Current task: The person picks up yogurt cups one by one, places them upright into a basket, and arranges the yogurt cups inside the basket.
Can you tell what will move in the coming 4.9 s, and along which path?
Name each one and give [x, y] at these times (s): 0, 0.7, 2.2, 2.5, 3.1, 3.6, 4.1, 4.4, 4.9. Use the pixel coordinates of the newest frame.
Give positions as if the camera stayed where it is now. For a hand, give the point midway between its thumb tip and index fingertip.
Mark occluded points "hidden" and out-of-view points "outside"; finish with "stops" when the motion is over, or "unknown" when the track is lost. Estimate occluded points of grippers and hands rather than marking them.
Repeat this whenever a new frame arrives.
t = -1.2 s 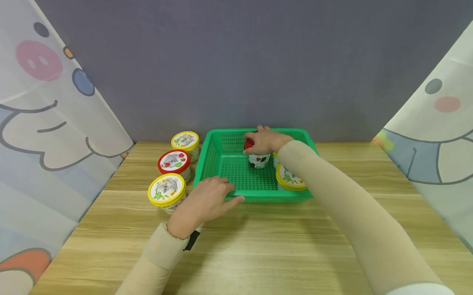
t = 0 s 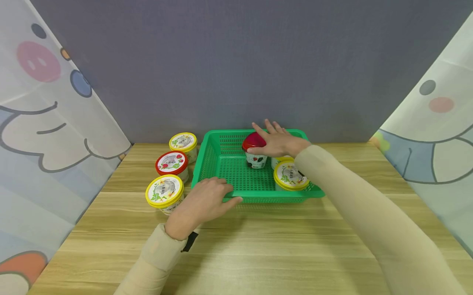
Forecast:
left hand: [235, 201] [234, 202] [234, 201] [234, 201] [233, 202] [232, 201] [232, 202] [232, 197] [230, 181]
right hand: [251, 135] [271, 131] [289, 180] [287, 188] [293, 199] stops

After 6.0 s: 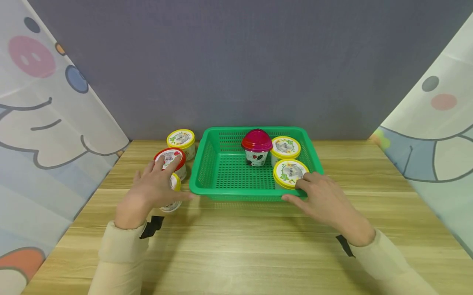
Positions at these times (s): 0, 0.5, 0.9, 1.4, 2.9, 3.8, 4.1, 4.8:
yogurt cup with yellow lid: [168, 193] [168, 193] [168, 192] [167, 192] [168, 177] [178, 158] [196, 150] [232, 152]
left hand: [184, 177] [176, 188] [173, 186] [174, 185] [171, 170] [186, 147] [202, 142] [241, 146]

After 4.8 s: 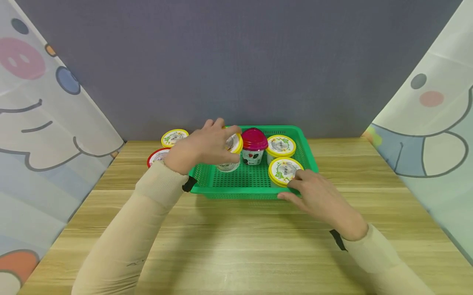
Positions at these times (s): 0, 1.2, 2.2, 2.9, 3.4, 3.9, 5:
yogurt cup with yellow lid: [228, 151] [251, 170] [253, 174] stops
yogurt cup with flat red lid: [159, 160] [159, 160] [159, 160] [159, 160] [159, 160] [159, 160] [169, 165]
left hand: [237, 145] [265, 170] [268, 173] [264, 156] [241, 154] [208, 148] [178, 150]

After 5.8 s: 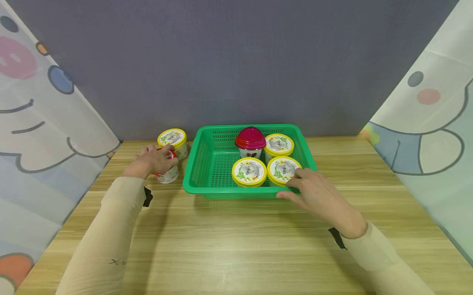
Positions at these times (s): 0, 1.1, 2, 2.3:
yogurt cup with flat red lid: [165, 165] [167, 160] [178, 139] [185, 131]
left hand: [170, 154] [170, 146] [183, 122] [188, 115]

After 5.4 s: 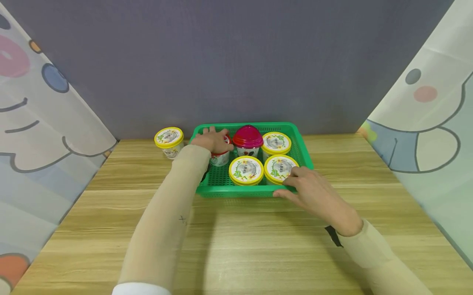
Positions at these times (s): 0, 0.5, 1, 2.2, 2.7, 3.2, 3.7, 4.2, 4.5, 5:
yogurt cup with yellow lid: [170, 142] [170, 142] [170, 142] [170, 142] [173, 143] [171, 148] [170, 153] [168, 152] [168, 151] [172, 146]
left hand: [229, 138] [227, 136] [215, 127] [180, 123] [178, 130] [176, 136] [176, 140] [174, 139] [174, 138] [177, 135]

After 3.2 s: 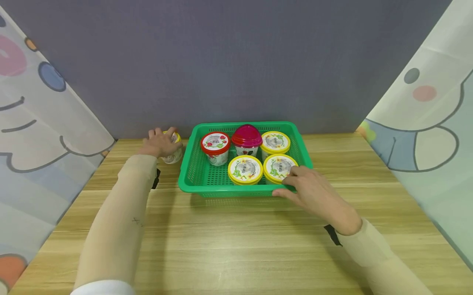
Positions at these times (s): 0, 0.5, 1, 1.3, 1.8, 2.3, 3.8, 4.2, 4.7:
yogurt cup with yellow lid: [170, 147] [169, 153] [167, 152] [167, 151] [171, 146] [175, 137] [206, 147] [211, 157] [213, 166]
left hand: [175, 135] [174, 139] [172, 138] [172, 138] [176, 134] [180, 127] [214, 140] [221, 151] [223, 163]

